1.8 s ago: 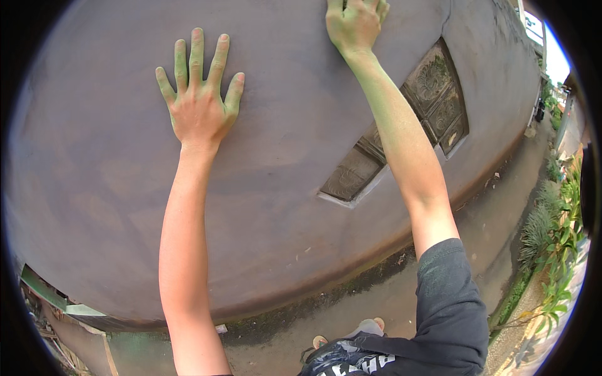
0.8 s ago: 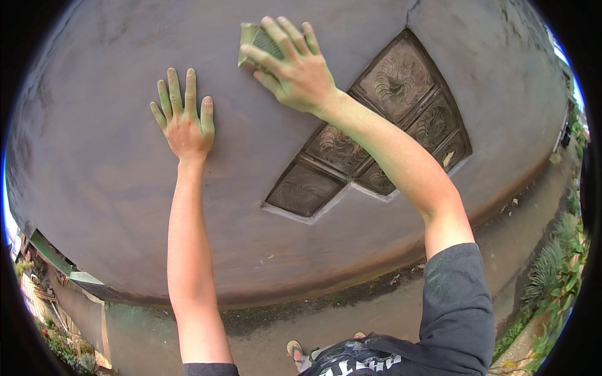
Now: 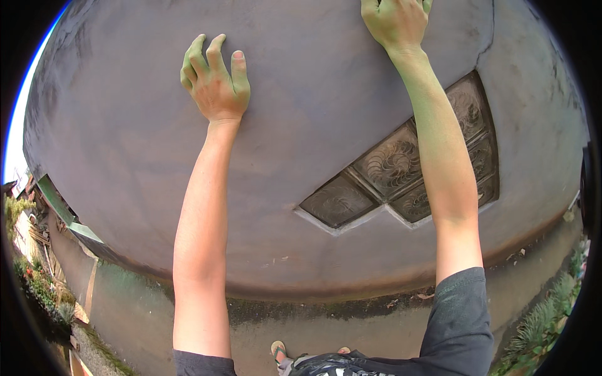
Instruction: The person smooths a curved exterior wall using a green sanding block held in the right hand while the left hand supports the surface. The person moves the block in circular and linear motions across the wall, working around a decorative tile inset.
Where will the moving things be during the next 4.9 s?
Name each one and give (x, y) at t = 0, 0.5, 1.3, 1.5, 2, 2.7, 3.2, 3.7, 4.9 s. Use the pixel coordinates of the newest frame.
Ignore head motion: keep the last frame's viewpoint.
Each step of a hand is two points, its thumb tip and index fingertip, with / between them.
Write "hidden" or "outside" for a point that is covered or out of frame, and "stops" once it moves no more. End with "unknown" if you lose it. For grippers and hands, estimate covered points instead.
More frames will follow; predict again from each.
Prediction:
green sanding block with sandpaper: (381, 3) (352, 9) (304, 25) (280, 106) (376, 61) (333, 126) (340, 83) (356, 96) (348, 133)
left hand: (236, 52)/(222, 37) (241, 58)/(224, 35) (244, 55)/(221, 28) (253, 53)/(227, 26) (289, 55)/(258, 21) (296, 60)/(274, 24) (295, 64)/(278, 29) (297, 67)/(277, 31) (297, 68)/(276, 34)
right hand: outside outside (287, 42)/(290, 17) (274, 130)/(262, 112) (363, 73)/(366, 48) (334, 130)/(324, 108) (342, 89)/(343, 64) (357, 101)/(354, 79) (342, 151)/(337, 129)

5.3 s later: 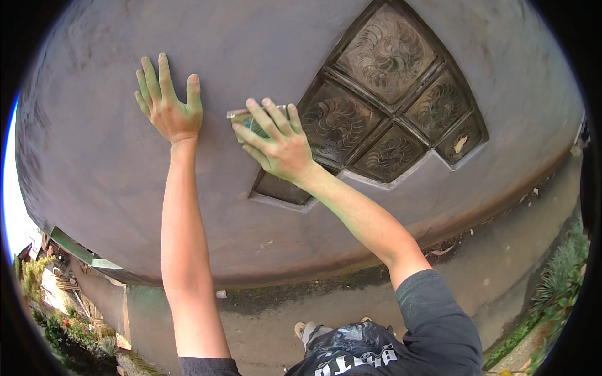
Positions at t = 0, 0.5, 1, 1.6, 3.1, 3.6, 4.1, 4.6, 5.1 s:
green sanding block with sandpaper: (256, 124) (252, 178) (261, 205) (242, 210) (242, 94) (232, 110) (245, 91) (217, 111) (215, 107)
left hand: (196, 72)/(165, 54) (204, 79)/(172, 57) (248, 185)/(239, 166) (230, 205)/(222, 189) (194, 199)/(191, 176) (192, 200)/(186, 177) (195, 200)/(187, 178) (196, 207)/(183, 185) (189, 203)/(182, 179)
right hand: (247, 138)/(239, 119) (243, 190)/(234, 180) (251, 214)/(248, 204) (243, 214)/(237, 203) (224, 111)/(240, 78) (216, 129)/(226, 101) (233, 108)/(246, 81) (209, 124)/(217, 95) (205, 125)/(213, 96)

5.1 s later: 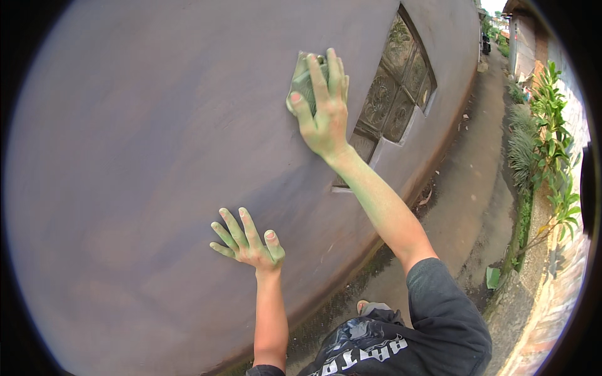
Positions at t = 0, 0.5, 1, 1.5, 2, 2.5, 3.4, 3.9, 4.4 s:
green sanding block with sandpaper: (311, 83) (311, 130) (315, 146) (270, 270) (264, 268) (264, 267) (264, 268) (304, 108) (280, 80)
left hand: (266, 231)/(240, 207) (231, 265)/(203, 257) (249, 272)/(228, 260) (262, 305)/(249, 291) (196, 297)/(175, 290) (192, 289)/(171, 282) (187, 289)/(167, 283) (186, 305)/(159, 303) (265, 223)/(223, 202)
right hand: (290, 108)/(306, 71) (291, 147)/(304, 113) (293, 168)/(314, 133) (257, 281)/(260, 264) (252, 281)/(261, 258) (252, 282)/(261, 258) (252, 282)/(262, 259) (290, 133)/(301, 97) (270, 126)/(260, 93)

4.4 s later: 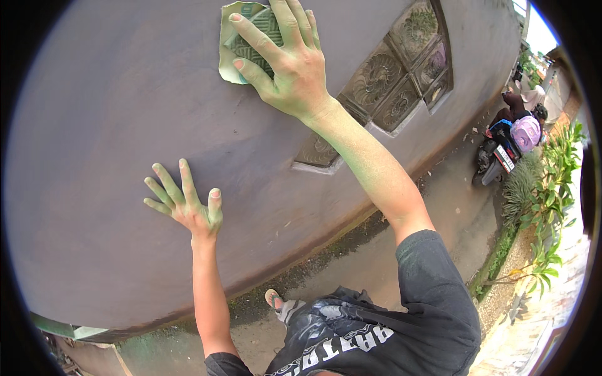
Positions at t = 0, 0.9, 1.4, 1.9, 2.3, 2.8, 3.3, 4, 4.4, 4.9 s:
green sanding block with sandpaper: (252, 43) (280, 39) outside (310, 18) (296, 42) (318, 24) (307, 43) (261, 115) (260, 127) (258, 129)
left hand: (215, 191)/(177, 163) (231, 143)/(201, 116) (239, 145)/(202, 118) (251, 142)/(209, 111) (262, 142)/(221, 111) (259, 145)/(223, 117) (276, 150)/(244, 126) (270, 143)/(245, 135) (277, 124)/(251, 137) (273, 126)/(251, 127)
right hand: (233, 92)/(224, 56) (270, 73)/(261, 40) (243, 16)/outside (281, 61)/(282, 24) (289, 73)/(284, 42) (292, 65)/(292, 30) (293, 74)/(297, 40) (278, 132)/(274, 121) (279, 134)/(280, 127) (334, 148)/(328, 139)

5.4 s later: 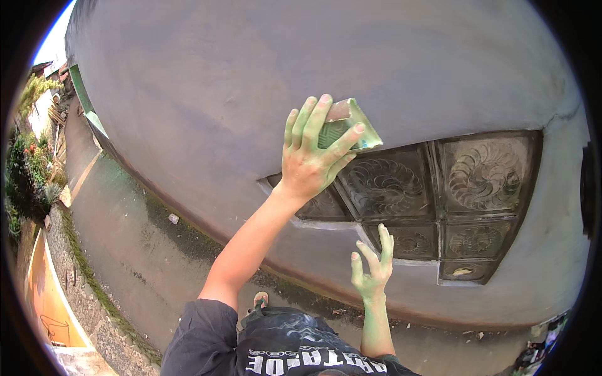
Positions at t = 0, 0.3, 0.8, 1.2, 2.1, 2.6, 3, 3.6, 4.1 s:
green sanding block with sandpaper: (342, 129) (356, 101) (337, 98) (241, 130) (334, 129) (343, 136) (382, 135) (362, 134) (372, 140)
left hand: (351, 150)/(361, 127) (359, 129)/(358, 100) (358, 116)/(337, 86) (272, 127)/(241, 111) (340, 150)/(342, 124) (351, 156)/(350, 131) (375, 159)/(381, 134) (359, 158)/(359, 131) (367, 161)/(368, 134)
right hand: (354, 255)/(359, 245) (377, 251)/(381, 240) (449, 191)/(457, 171) (461, 46)/(485, 5) (433, 60)/(452, 17) (436, 67)/(447, 29) (434, 70)/(445, 32) (437, 76)/(442, 36) (436, 79)/(439, 38)

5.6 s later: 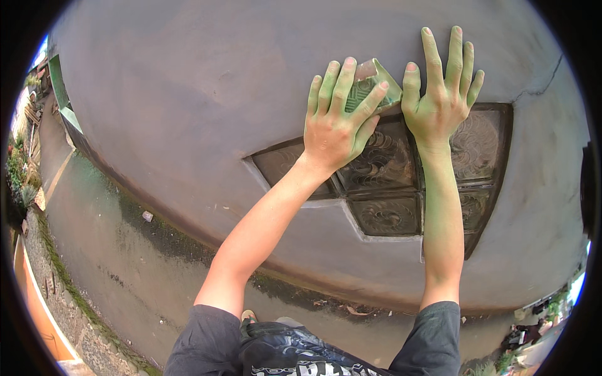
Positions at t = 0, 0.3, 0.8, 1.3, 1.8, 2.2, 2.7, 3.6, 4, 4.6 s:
green sanding block with sandpaper: (369, 90) (337, 78) (273, 12) (200, 3) (280, 78) (203, 124) (355, 96) (195, 130) (316, 108) (390, 75)
left hand: (365, 115)/(374, 85) (330, 101)/(345, 77) (308, 41)/(296, 5) (236, 2)/outside (292, 100)/(279, 71) (219, 125)/(193, 122) (350, 130)/(354, 95) (213, 125)/(188, 122) (320, 129)/(308, 100) (387, 104)/(386, 67)
right hand: (410, 63)/(417, 30) (410, 65)/(418, 30) (412, 65)/(419, 30) (415, 64)/(421, 30) (403, 53)/(421, 13) (279, 108)/(270, 70) (383, 27)/outside (377, 28)/outside (394, 52)/(396, 12) (451, 86)/(458, 52)

